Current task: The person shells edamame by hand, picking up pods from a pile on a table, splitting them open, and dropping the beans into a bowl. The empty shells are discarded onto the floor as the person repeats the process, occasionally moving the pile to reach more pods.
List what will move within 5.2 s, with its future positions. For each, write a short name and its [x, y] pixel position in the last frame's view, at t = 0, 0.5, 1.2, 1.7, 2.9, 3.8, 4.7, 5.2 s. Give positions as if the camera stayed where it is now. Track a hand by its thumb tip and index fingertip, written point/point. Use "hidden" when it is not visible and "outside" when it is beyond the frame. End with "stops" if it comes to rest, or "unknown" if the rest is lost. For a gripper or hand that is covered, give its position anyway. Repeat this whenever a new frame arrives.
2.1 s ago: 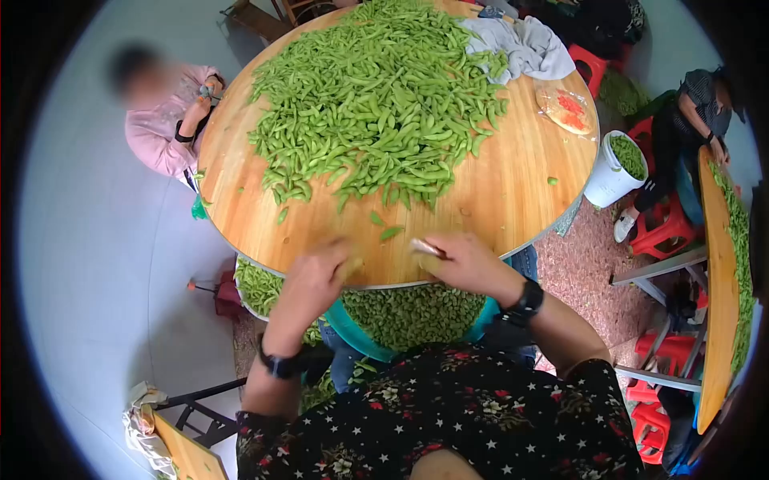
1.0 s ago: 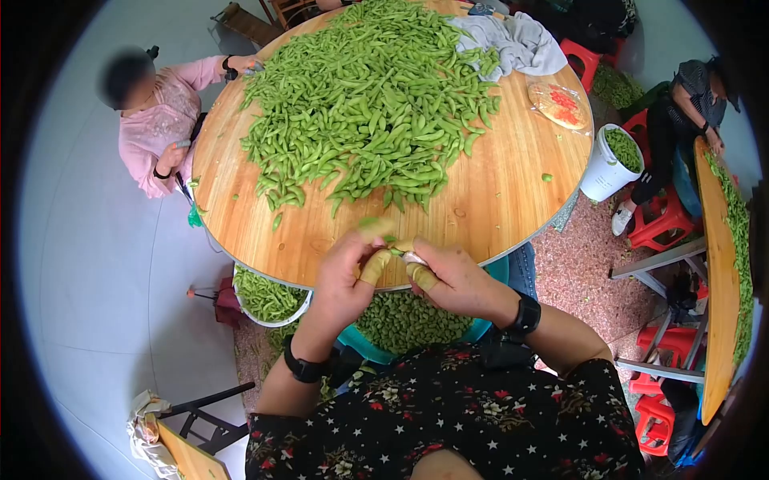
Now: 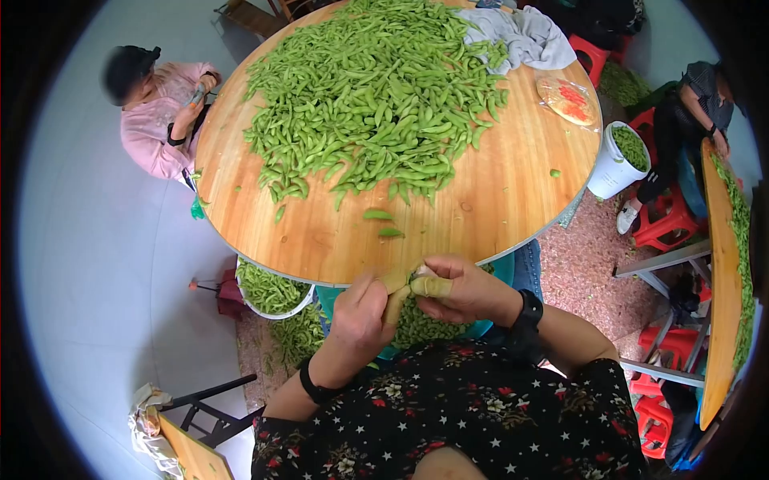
small metal shelling blade: [423, 271] [427, 290] [432, 257] [431, 276] [429, 248] [432, 253] [436, 259] [432, 266]
green edamame pod: [390, 233] [395, 232] [413, 252] [418, 289] hidden hidden hidden hidden
green edamame pod: [379, 215] [379, 215] [379, 215] [379, 215] [416, 241] [414, 246] [410, 258] hidden
left hand: [397, 291]/[398, 283] [383, 244]/[393, 229] [401, 260]/[399, 250] [409, 293]/[411, 285] [404, 252]/[407, 235] [398, 266]/[411, 226] [396, 263]/[402, 257] [362, 309]/[359, 303]
right hand: [412, 279]/[422, 293] [422, 301]/[421, 299] [426, 266]/[428, 259] [426, 283]/[428, 297] [425, 259]/[418, 258] [427, 262]/[417, 260] [421, 270]/[417, 269] [429, 277]/[430, 266]

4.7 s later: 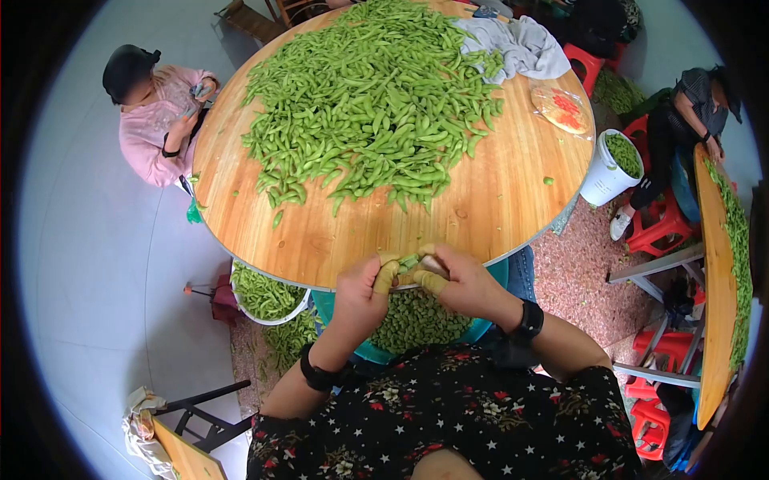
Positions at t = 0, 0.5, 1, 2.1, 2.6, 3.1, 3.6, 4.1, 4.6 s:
small metal shelling blade: [433, 264] [428, 271] [420, 286] [423, 273] [425, 275] [427, 292] [416, 281] [404, 270] [405, 232]
green edamame pod: hidden hidden hidden [410, 282] [411, 282] [411, 305] hidden hidden hidden
left hand: [393, 268]/[399, 262] [359, 313]/[357, 307] [327, 161]/[325, 154] [391, 296]/[397, 290] [385, 310]/[397, 295] [398, 328]/[412, 320] [245, 190]/[254, 180] [287, 195]/[279, 190] [373, 245]/[383, 211]
right hand: [417, 275]/[413, 274] [425, 281]/[427, 271] [417, 297]/[413, 295] [420, 286]/[418, 287] [416, 286]/[420, 290] [417, 314]/[409, 307] [417, 318]/[418, 313] [398, 283]/[396, 288] [403, 243]/[391, 237]

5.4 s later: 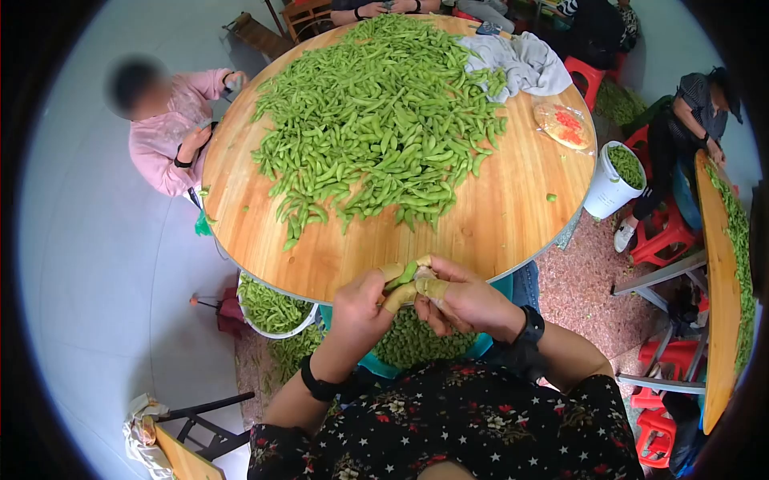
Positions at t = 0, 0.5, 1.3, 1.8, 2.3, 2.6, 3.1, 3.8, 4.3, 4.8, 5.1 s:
small metal shelling blade: [425, 274] [429, 281] [444, 267] [441, 274] [443, 280] [446, 269] [430, 263] [409, 253] [419, 258] [424, 271] [428, 273]
green edamame pod: [405, 275] [407, 284] [414, 286] [418, 282] [415, 287] [423, 283] hidden hidden hidden hidden hidden
green edamame pod: hidden hidden hidden hidden hidden hidden hidden [383, 235] [404, 251] [409, 267] [413, 269]
left hand: [401, 287]/[398, 264] [397, 286]/[405, 285] [403, 306]/[406, 286] [402, 299]/[402, 294] [401, 302]/[402, 297] [408, 295]/[408, 290] [265, 228]/[269, 213] [369, 248]/[385, 228] [391, 267]/[402, 230] [401, 287]/[412, 255] [412, 287]/[409, 259]
right hand: [418, 282]/[409, 283] [423, 291]/[422, 290] [430, 280]/[427, 270] [425, 291]/[425, 288] [418, 294]/[421, 296] [421, 289]/[424, 286] [416, 332]/[417, 330] [409, 263]/[395, 260] [415, 267]/[404, 261] [423, 277]/[411, 277] [426, 269]/[414, 275]

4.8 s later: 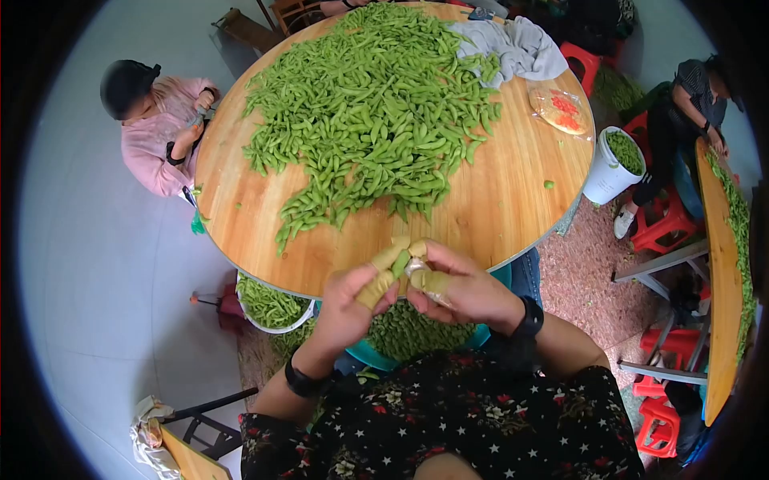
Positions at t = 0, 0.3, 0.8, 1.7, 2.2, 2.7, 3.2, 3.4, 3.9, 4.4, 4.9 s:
small metal shelling blade: [416, 265] [421, 266] [438, 267] [418, 260] [405, 256] [426, 262] [423, 267] [425, 265] [427, 264] [429, 278] [427, 273]
green edamame pod: hidden hidden hidden hidden [386, 252] [410, 264] [404, 258] [406, 259] [407, 261] [411, 276] [414, 270]
left hand: [392, 283]/[402, 249] [405, 281]/[401, 252] [395, 276]/[399, 269] [285, 199]/[287, 192] [380, 269]/[372, 251] [405, 286]/[414, 265] [397, 271]/[408, 240] [390, 276]/[408, 237] [393, 282]/[403, 244] [395, 280]/[416, 260] [408, 280]/[406, 273]
right hand: [414, 272]/[403, 272] [418, 262]/[407, 269] [422, 282]/[424, 273] [419, 316]/[425, 310] [404, 268]/[394, 261] [425, 260]/[418, 278] [420, 276]/[416, 278] [423, 272]/[417, 273] [424, 272]/[418, 277] [429, 276]/[416, 279] [424, 279]/[417, 284]

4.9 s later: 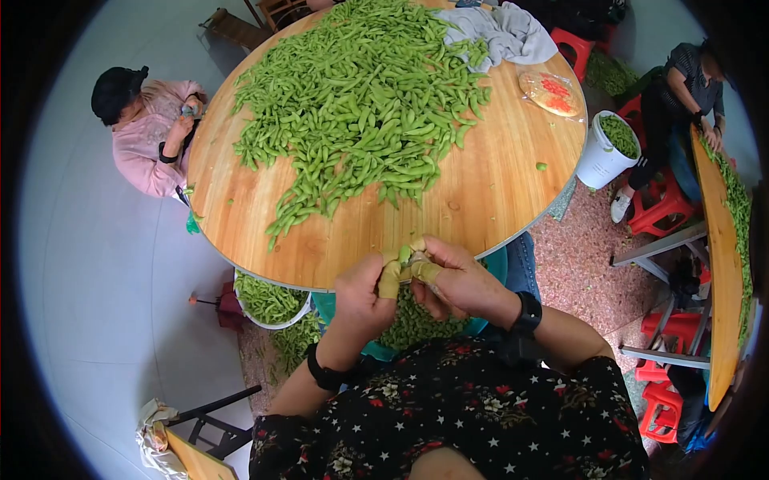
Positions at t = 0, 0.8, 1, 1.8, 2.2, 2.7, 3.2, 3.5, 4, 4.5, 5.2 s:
small metal shelling blade: [418, 258] [442, 252] [436, 254] [415, 252] [405, 250] [415, 244] [416, 262] [409, 261] [428, 256] [420, 257] [409, 258]
green edamame pod: hidden hidden hidden hidden [347, 204] [400, 237] [404, 256] [397, 257] [405, 265] [319, 328] hidden
left hand: [400, 266]/[398, 259] [399, 274]/[397, 260] [397, 273]/[396, 255] [293, 169]/[293, 160] [333, 203]/[340, 192] [386, 251]/[391, 225] [391, 271]/[399, 246] [386, 268]/[389, 251] [395, 286]/[403, 266] [325, 326]/[319, 310] [273, 142]/[268, 131]
right hand: [415, 264]/[409, 270] [426, 265]/[424, 254] [411, 272]/[414, 260] [422, 306]/[419, 304] [399, 261]/[389, 257] [412, 255]/[400, 247] [413, 257]/[404, 266] [405, 263]/[402, 272] [407, 271]/[407, 254] [424, 306]/[415, 300] [424, 291]/[411, 278]

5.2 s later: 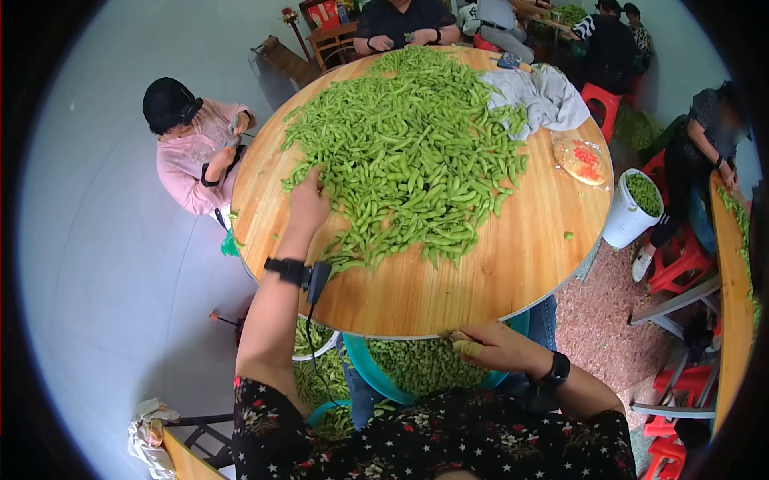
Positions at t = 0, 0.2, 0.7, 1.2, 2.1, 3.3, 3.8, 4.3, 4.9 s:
small metal shelling blade: [446, 316] [443, 316] [455, 304] [458, 317] [460, 319] [459, 334] [447, 298] [456, 318] [461, 330]
green edamame pod: hidden [391, 250] [440, 295] [444, 314] [443, 321] hidden hidden hidden hidden
green edamame pod: hidden hidden hidden hidden hidden hidden [412, 274] [438, 309] [444, 337]
left hand: [325, 189]/[321, 178] [385, 251]/[392, 239] [426, 310]/[433, 287] [429, 330]/[440, 307] [433, 332]/[436, 326] [337, 245]/[342, 230] [407, 288]/[407, 276] [412, 327]/[421, 307] [420, 344]/[427, 336]
right hand: [456, 345]/[444, 333] [439, 323]/[422, 311] [450, 314]/[441, 308] [453, 326]/[444, 324] [445, 331]/[454, 314] [452, 346]/[452, 339] [443, 307]/[432, 298] [458, 331]/[452, 310] [457, 341]/[458, 344]

